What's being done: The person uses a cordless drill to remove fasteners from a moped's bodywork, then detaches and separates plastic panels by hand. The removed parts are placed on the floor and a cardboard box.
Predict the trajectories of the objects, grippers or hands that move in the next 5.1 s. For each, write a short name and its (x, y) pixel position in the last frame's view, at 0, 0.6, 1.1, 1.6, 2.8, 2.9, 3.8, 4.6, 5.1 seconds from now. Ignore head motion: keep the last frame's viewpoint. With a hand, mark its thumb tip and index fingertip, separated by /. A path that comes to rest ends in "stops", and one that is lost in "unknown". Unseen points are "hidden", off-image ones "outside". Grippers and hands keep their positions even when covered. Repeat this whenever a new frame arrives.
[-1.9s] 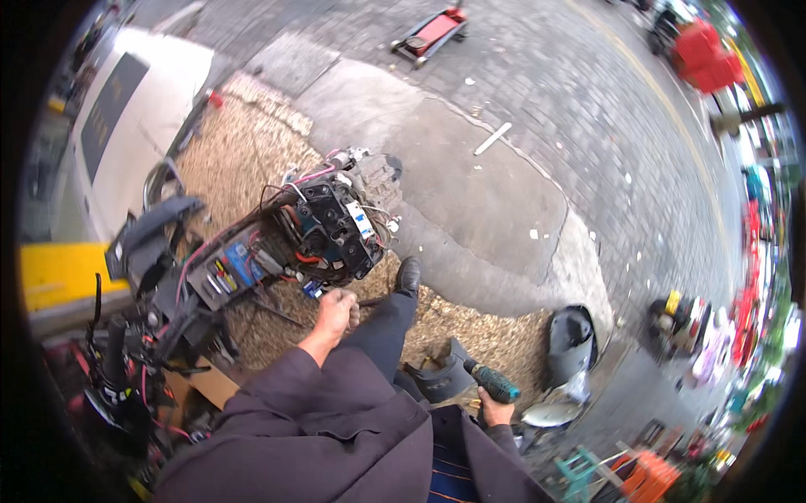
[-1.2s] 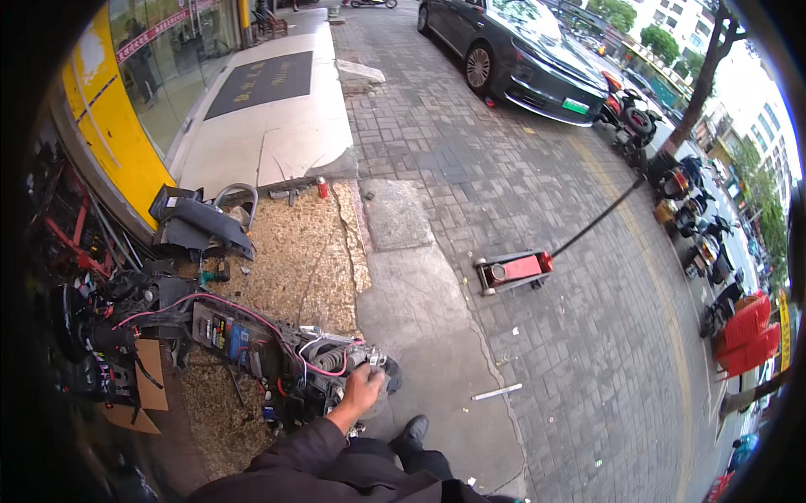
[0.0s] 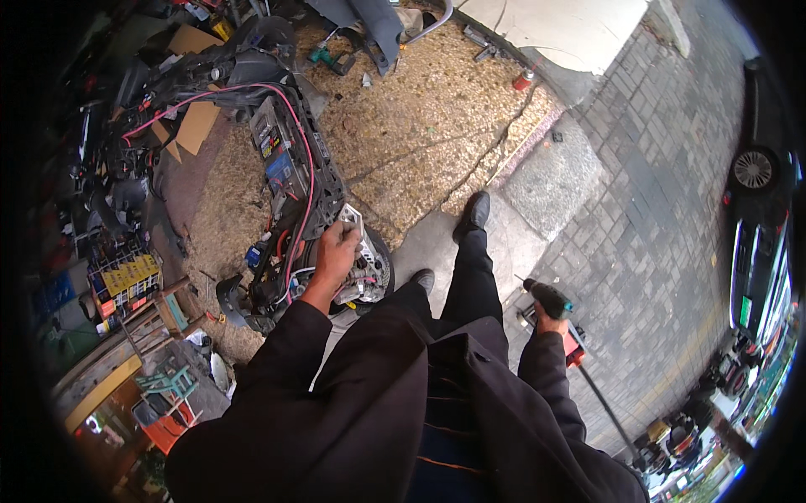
teal and black cordless drill: (549, 299) (539, 135) (435, 54) (405, 84) (420, 85) stops
curved silver-grey plastic panel: hidden (310, 95) (310, 95) (310, 95) (321, 96) (326, 98) (343, 63) (342, 57) (340, 54)
left hand: (356, 231)/(358, 229) (358, 155)/(359, 159) (332, 78)/(334, 82) (354, 73)/(355, 76) (344, 63)/(336, 65) (344, 61)/(337, 63) (373, 50)/(366, 52) stops
right hand: (536, 304)/(548, 298) (530, 142)/(535, 137) (434, 63)/(442, 62) (406, 92)/(407, 93) (313, 79)/(315, 76) (318, 77)/(321, 75) (333, 32)/(336, 34) (336, 24)/(338, 27) (338, 21)/(341, 24)

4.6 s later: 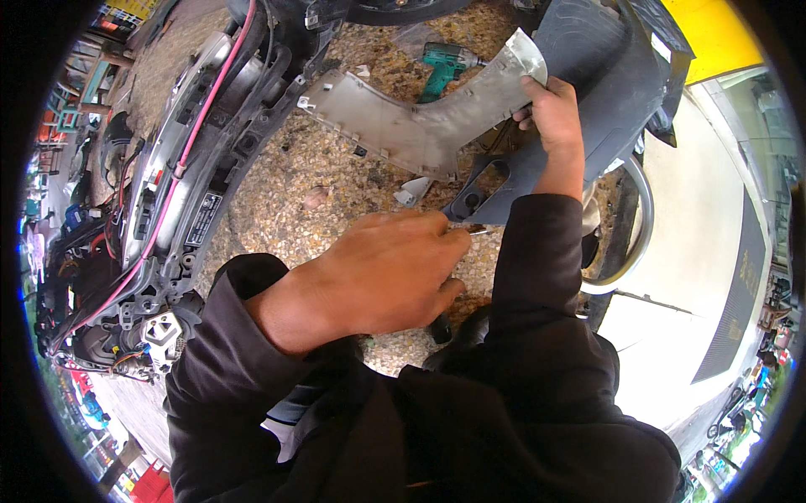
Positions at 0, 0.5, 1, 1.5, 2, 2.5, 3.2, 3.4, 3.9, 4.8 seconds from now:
curved silver-grey plastic panel: (431, 133) (438, 123) (471, 97) (473, 90) (467, 91) (464, 84) stops
left hand: (450, 287)/(449, 250) (448, 286)/(448, 246) (440, 274)/(443, 235) (384, 194)/(378, 179) (216, 62)/(197, 55) (201, 35)/(178, 48) (188, 43)/(172, 52) (193, 40)/(176, 49) (194, 40)/(175, 48) (201, 40)/(183, 50)
right hand: (525, 78)/(518, 86) (534, 80)/(528, 87) (566, 91)/(553, 101) (540, 82)/(543, 95) (518, 98)/(522, 111) (456, 116)/(445, 125) (424, 106)/(422, 111) stops

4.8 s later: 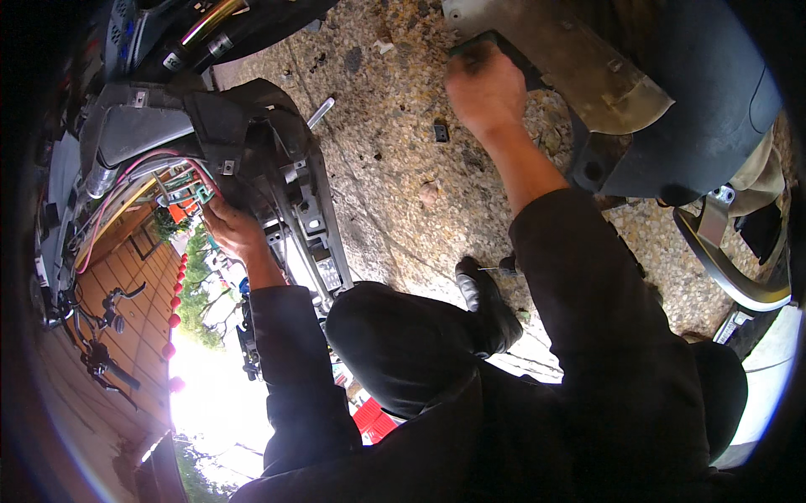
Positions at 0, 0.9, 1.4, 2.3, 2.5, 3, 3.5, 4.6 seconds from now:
teal and black cordless drill: (508, 265) (508, 265) (508, 265) (508, 265) (508, 265) (541, 267) (545, 264) (311, 330)
left hand: (211, 199)/(214, 196) (223, 192)/(224, 193) (227, 194)/(226, 195) (229, 194)/(227, 196) (226, 194)/(223, 190) (203, 239)/(198, 226) (199, 276)/(198, 269) (316, 121)/(316, 116)
right hand: (454, 61)/(465, 58) (325, 173)/(319, 129) (327, 179)/(312, 129) (327, 141)/(318, 115) (385, 134)/(389, 123) (576, 276)/(595, 262) (560, 280)/(583, 260) (382, 226)/(378, 193)

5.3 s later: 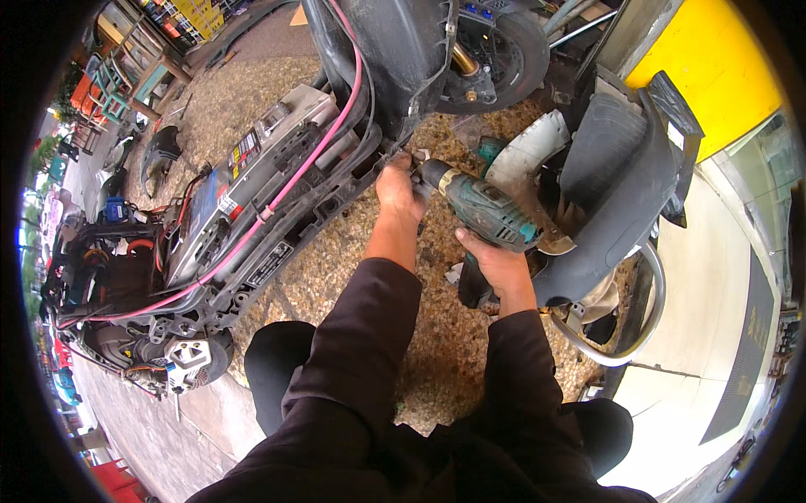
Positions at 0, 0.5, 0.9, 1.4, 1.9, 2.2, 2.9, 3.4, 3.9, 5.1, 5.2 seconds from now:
teal and black cordless drill: (484, 211) (489, 214) (488, 216) (512, 230) (486, 265) (451, 293) (439, 304) (433, 300) stops
left hand: (406, 157)/(410, 150) (398, 153)/(408, 148) (394, 150)/(405, 149) (399, 151)/(410, 148) (407, 182)/(415, 184) (394, 211)/(389, 210) (391, 214)/(387, 216) (398, 173)/(400, 165) (376, 163)/(388, 162) (311, 153)/(313, 147) (341, 157)/(346, 151)
right hand: (458, 230)/(467, 217) (457, 237)/(469, 219) (462, 240)/(474, 222) (493, 251)/(503, 233) (467, 280)/(470, 273) (436, 305)/(434, 305) (423, 331)/(432, 324) (405, 129)/(432, 130) (424, 132)/(429, 135) (412, 169)/(417, 172) (422, 198)/(428, 203)

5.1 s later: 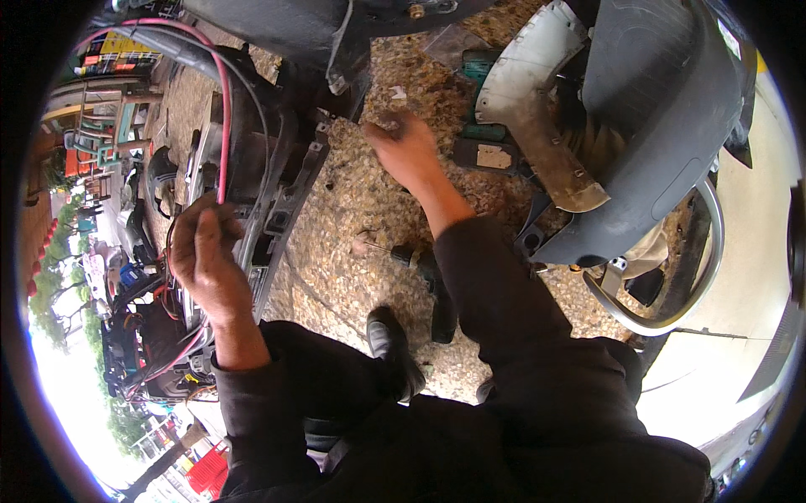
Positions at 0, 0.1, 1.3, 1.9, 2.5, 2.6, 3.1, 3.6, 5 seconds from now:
teal and black cordless drill: (432, 270) (432, 270) (453, 394) outside (186, 460) (169, 449) (148, 404) (121, 357) (59, 269)
left hand: (205, 215)/(210, 199) (231, 207)/(237, 191) (338, 403)/(340, 390) outside (207, 486)/(211, 483) (196, 485)/(200, 482) (187, 474)/(192, 474) (137, 410)/(141, 407) (56, 207)/(59, 204)
right hand: (369, 130)/(384, 125) (395, 159)/(409, 158) (424, 421)/(435, 407) outside (200, 483)/(196, 467) (183, 475)/(182, 463) (155, 419)/(153, 411) (127, 376)/(128, 364) (64, 277)/(66, 270)

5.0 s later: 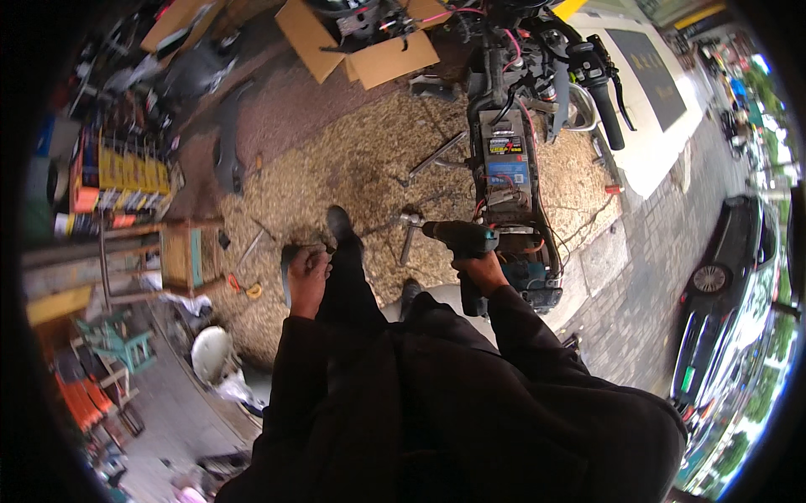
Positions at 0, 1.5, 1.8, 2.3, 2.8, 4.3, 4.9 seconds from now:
teal and black cordless drill: (465, 239) (391, 92) (408, 137) (420, 148) (425, 142) (436, 132) (437, 128)
left hand: (322, 254)/(323, 250) (414, 76)/(413, 80) (435, 105)/(434, 109) (453, 129)/(452, 130) (461, 117)/(462, 120) (473, 118)/(475, 119) (473, 118)/(474, 119)
right hand: (455, 265)/(457, 250) (376, 98)/(390, 99) (399, 125)/(402, 129) (416, 138)/(415, 137) (420, 134)/(417, 134) (435, 126)/(431, 125) (435, 123)/(431, 120)

